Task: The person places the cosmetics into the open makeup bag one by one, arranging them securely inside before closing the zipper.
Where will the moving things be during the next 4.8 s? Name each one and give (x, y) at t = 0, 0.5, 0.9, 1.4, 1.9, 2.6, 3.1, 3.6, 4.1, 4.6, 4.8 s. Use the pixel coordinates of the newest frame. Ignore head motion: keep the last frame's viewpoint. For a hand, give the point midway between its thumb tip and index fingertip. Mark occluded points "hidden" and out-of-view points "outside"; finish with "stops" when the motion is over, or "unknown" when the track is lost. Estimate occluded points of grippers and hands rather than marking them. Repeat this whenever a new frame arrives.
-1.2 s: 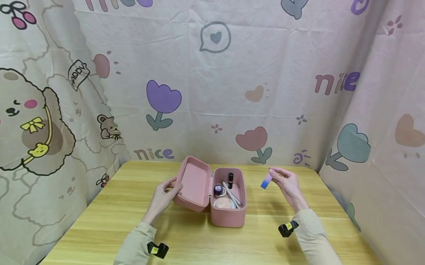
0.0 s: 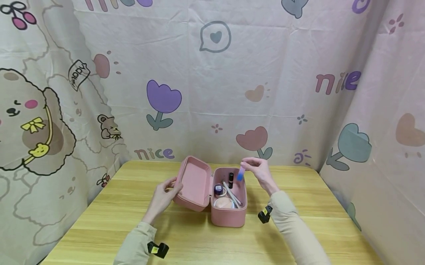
small pink and blue cosmetic bottle: (242, 172) (238, 180) (237, 184) stops
left hand: (174, 182) (174, 183) (174, 183) (175, 183) (175, 182) (175, 180) (174, 180) (175, 179) (179, 178) (189, 179) (193, 180)
right hand: (238, 163) (231, 170) (230, 172) (232, 175) (240, 170) (248, 181) (246, 185) (244, 188) stops

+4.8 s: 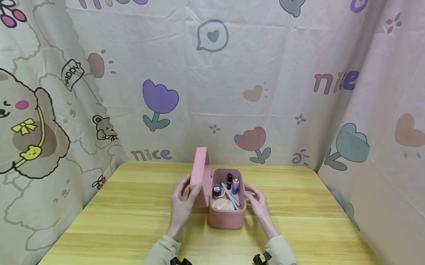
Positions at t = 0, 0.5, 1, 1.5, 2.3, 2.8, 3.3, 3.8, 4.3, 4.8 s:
left hand: (191, 182) (200, 185) (204, 186) (201, 189) (207, 191) (208, 192) (204, 196) (205, 200) (203, 202) (203, 206)

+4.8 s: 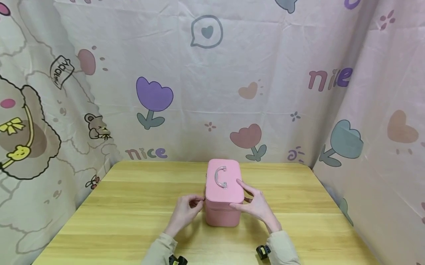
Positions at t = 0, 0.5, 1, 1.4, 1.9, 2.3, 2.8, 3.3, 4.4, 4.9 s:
left hand: (199, 204) (200, 215) (210, 220) (218, 221) (223, 221) (223, 221) (211, 207) (209, 189) stops
right hand: (230, 193) (230, 193) (230, 193) (230, 193) (230, 193) (230, 193) (230, 194) (230, 193) (233, 197) (227, 224)

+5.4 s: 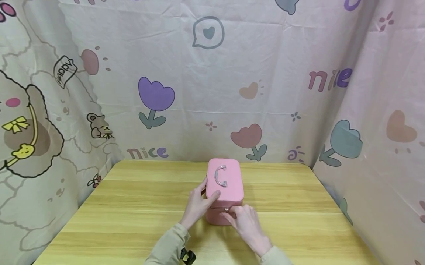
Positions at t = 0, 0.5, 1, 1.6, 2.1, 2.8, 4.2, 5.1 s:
left hand: (209, 185) (209, 185) (209, 185) (209, 185) (209, 185) (205, 185) (196, 182) (196, 181)
right hand: (222, 220) (221, 218) (224, 220) (233, 220) (245, 216) (234, 216) (211, 217) (219, 213)

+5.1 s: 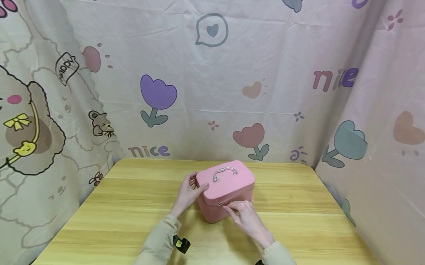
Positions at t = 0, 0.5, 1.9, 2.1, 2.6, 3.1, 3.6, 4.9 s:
right hand: (221, 213) (218, 213) (223, 210) (228, 209) (244, 206) (254, 205) (250, 206) (234, 213)

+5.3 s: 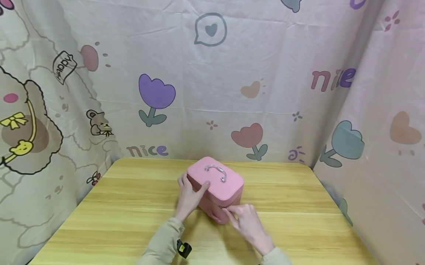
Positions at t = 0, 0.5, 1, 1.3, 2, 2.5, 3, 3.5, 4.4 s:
left hand: (192, 177) (196, 175) (196, 174) (198, 174) (197, 174) (195, 175) (197, 177) (200, 179) (201, 178)

